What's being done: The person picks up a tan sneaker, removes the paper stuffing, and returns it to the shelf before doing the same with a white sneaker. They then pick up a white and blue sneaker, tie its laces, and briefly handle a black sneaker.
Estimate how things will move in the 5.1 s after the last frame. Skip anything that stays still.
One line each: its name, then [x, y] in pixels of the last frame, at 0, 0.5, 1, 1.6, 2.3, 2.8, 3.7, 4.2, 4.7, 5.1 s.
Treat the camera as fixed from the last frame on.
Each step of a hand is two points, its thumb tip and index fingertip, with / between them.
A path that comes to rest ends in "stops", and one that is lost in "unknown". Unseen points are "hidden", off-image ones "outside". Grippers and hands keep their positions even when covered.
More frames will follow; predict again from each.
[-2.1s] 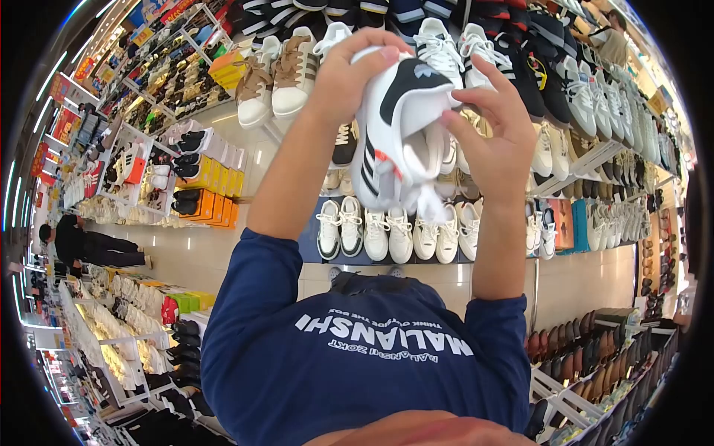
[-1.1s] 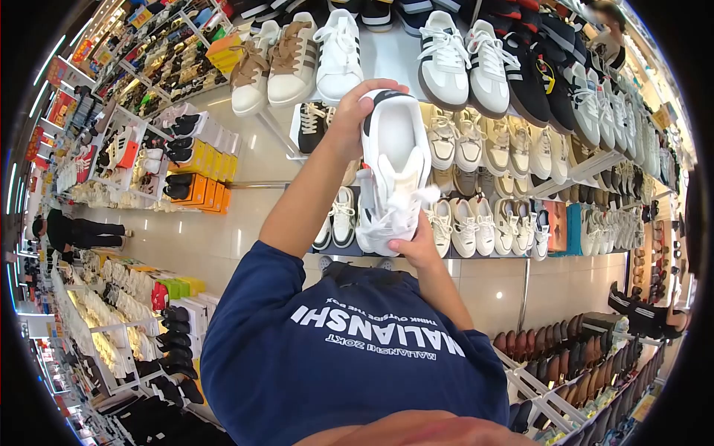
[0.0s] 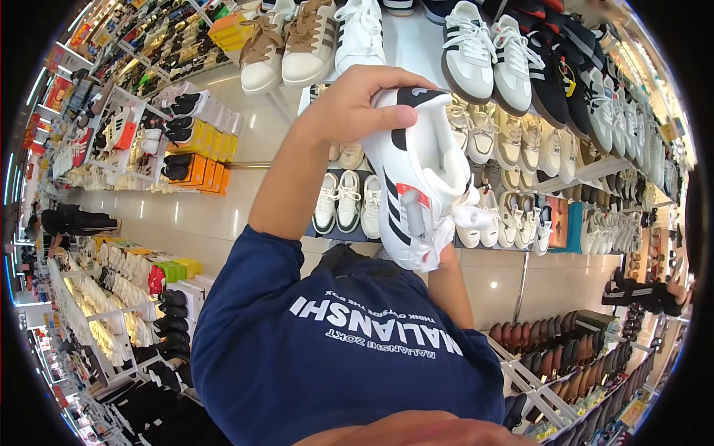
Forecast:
white sneaker with black stripes: [417, 178] [342, 177] [273, 152] [407, 34] [411, 41] stops
white and navy sneaker with red heel and gum sole: hidden hidden hidden hidden hidden [604, 121] [610, 120] [620, 141] [655, 213] [658, 229]
left hand: [415, 117]/[425, 97] [306, 114]/[327, 88] [230, 102]/[244, 72] [291, 216]/[301, 215] [319, 191]/[324, 190] [469, 234]/[465, 232] [604, 142]/[601, 153] [614, 176]/[608, 166] [642, 250]/[646, 235] [636, 268]/[637, 250]
right hand: [421, 254]/[412, 187] [355, 255]/[366, 196] [291, 238]/[319, 188] [420, 76]/[417, 73] [411, 143]/[402, 165] [451, 335]/[443, 339] [527, 328]/[518, 330] [550, 294]/[545, 297] [634, 252]/[633, 241] [649, 250]/[650, 235]

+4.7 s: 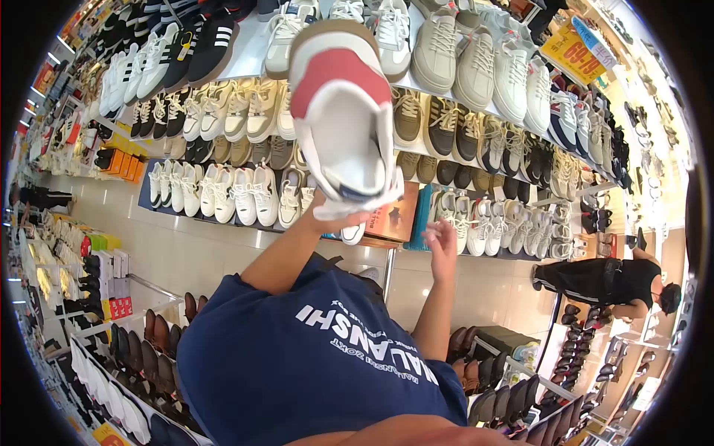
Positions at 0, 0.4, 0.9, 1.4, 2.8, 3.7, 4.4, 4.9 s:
white and navy sneaker with red heel and gum sole: [341, 125] [415, 167] [253, 192] [224, 182] [251, 199] [291, 219] [301, 241] [302, 244]
white shoe stuffing insert: [341, 132] hidden hidden hidden [338, 204] hidden hidden [334, 245]
left hand: [367, 217]/[371, 185] [384, 259]/[384, 222] [242, 197]/[260, 156] [230, 187]/[243, 155] [237, 172]/[256, 166] [295, 154]/[331, 156] [299, 182]/[336, 186] [278, 184]/[331, 189]
right hand: [430, 236]/[439, 218] [387, 219]/[410, 189] [285, 249]/[291, 195] [254, 196]/[256, 177] [326, 206]/[349, 182] [301, 254]/[321, 176] [313, 258]/[338, 205] [315, 275]/[319, 202]

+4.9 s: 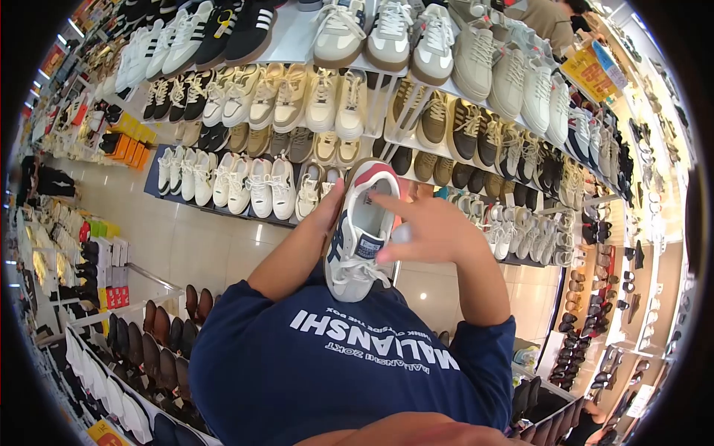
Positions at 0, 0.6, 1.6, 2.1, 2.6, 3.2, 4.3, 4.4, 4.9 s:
white and navy sneaker with red heel and gum sole: [361, 232] [323, 222] [342, 237] [333, 244] [332, 248] [311, 239] [362, 200] [359, 201] [396, 215]
white shoe stuffing insert: [402, 233] [336, 190] [359, 209] [351, 197] [341, 204] [311, 203] hidden hidden hidden
left hand: [339, 170]/[384, 181] [298, 166]/[351, 168] [342, 198]/[352, 182] [339, 187]/[339, 168] [328, 181]/[329, 188] [287, 181]/[289, 163] [363, 261]/[375, 211] [338, 251]/[376, 212] [339, 226]/[393, 221]
right hand: [384, 262]/[384, 191] [338, 184]/[346, 160] [370, 186]/[379, 171] [344, 177]/[361, 177] [342, 184]/[344, 179] [337, 212]/[330, 177] [381, 184]/[396, 139] [383, 199]/[395, 146] [421, 200]/[442, 153]

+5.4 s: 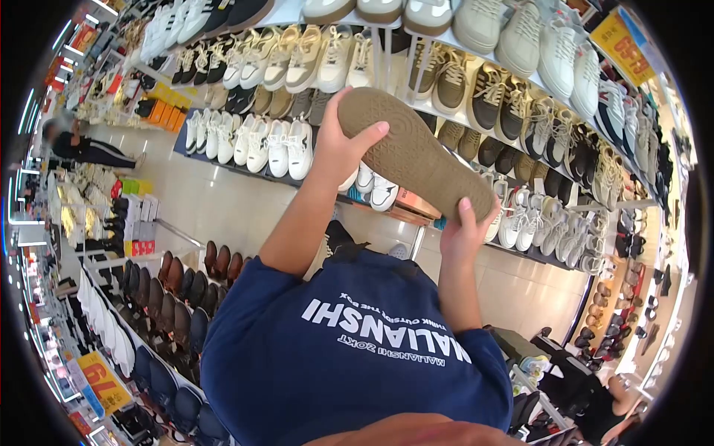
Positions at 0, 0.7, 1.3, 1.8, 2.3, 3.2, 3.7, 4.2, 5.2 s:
white and navy sneaker with red heel and gum sole: [415, 156] [467, 150] [458, 159] [463, 157] [463, 165] [472, 166] [461, 149] [441, 134] [460, 158]
left hand: [384, 128]/[352, 90] [478, 114]/[454, 40] [466, 129]/[444, 53] [458, 108]/[451, 51] [485, 103]/[486, 64] [460, 150]/[464, 67] [455, 189]/[442, 105] [434, 174]/[417, 100] [431, 211]/[449, 142]
right hand: [464, 197]/[486, 183] [454, 230]/[493, 210] [418, 234]/[483, 215] [417, 227]/[481, 215] [420, 229]/[481, 225] [416, 234]/[481, 228] [432, 239]/[476, 197] [431, 217]/[487, 183] [507, 96]/[506, 67]

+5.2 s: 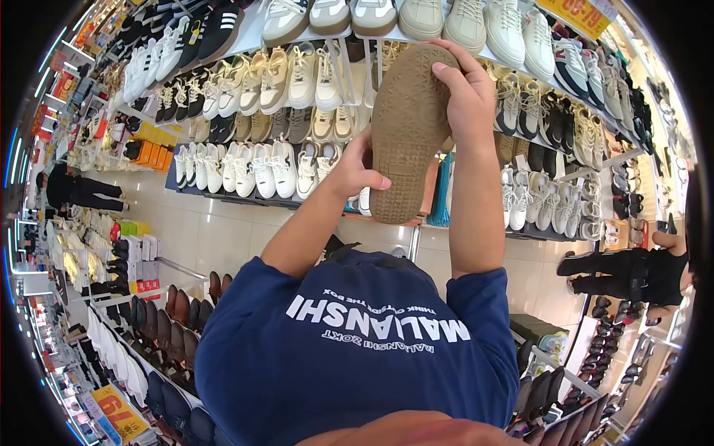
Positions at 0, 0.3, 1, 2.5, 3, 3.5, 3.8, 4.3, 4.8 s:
white and navy sneaker with red heel and gum sole: [409, 132] [407, 130] [406, 134] [396, 130] [359, 118] [313, 101] [244, 87] [220, 77] [224, 98]
white shoe stuffing insert: hidden hidden hidden hidden hidden hidden hidden [189, 108] [176, 104]
left hand: [392, 185]/[402, 123] [387, 182]/[393, 118] [388, 177]/[390, 117] [377, 179]/[377, 118] [344, 162]/[325, 109] [285, 152]/[267, 102] [238, 127]/[194, 103] [193, 154]/[172, 110] [165, 123]/[157, 94]
right hand: [437, 64]/[432, 41] [420, 75]/[436, 46] [401, 109]/[446, 65] [402, 114]/[433, 66] [359, 169]/[366, 141] [295, 133]/[308, 111] [235, 150]/[250, 104] [195, 115]/[204, 101] [231, 104]/[257, 63]

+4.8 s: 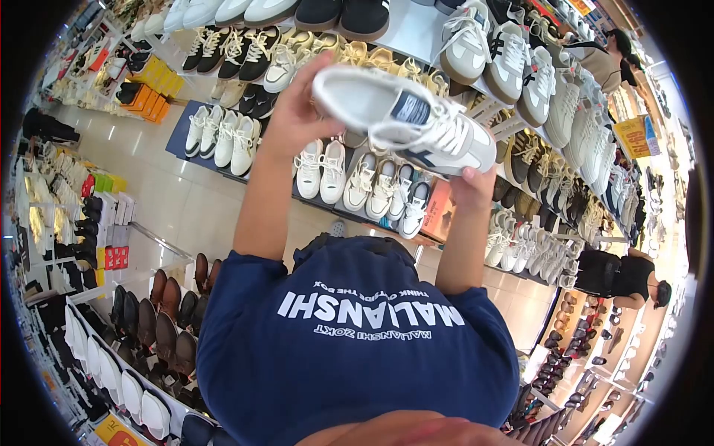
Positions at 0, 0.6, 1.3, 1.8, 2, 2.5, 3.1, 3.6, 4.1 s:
white and navy sneaker with red heel and gum sole: [407, 120] [415, 73] [417, 26] stops
white and navy sneaker with red heel and gum sole: [465, 43] [465, 43] [465, 43] [471, 24] [472, 27] [560, 92] [631, 197] [637, 230] [644, 238]
white shoe stuffing insert: [359, 98] [432, 20] hidden hidden hidden hidden hidden hidden hidden
left hand: [343, 125]/[330, 62] [406, 121]/[380, 66] [417, 53]/[386, 31] [387, 152]/[386, 146] [403, 135]/[402, 133] [473, 112]/[456, 102] [539, 140]/[532, 115] [547, 148]/[544, 158] [547, 111]/[541, 133]
right hand: [468, 166]/[484, 121] [394, 153]/[437, 119] [406, 65]/[432, 57] [475, 74]/[450, 81] [473, 71]/[455, 77] [494, 139]/[483, 138] [522, 180]/[512, 176] [535, 197]/[526, 196] [524, 194]/[517, 190]

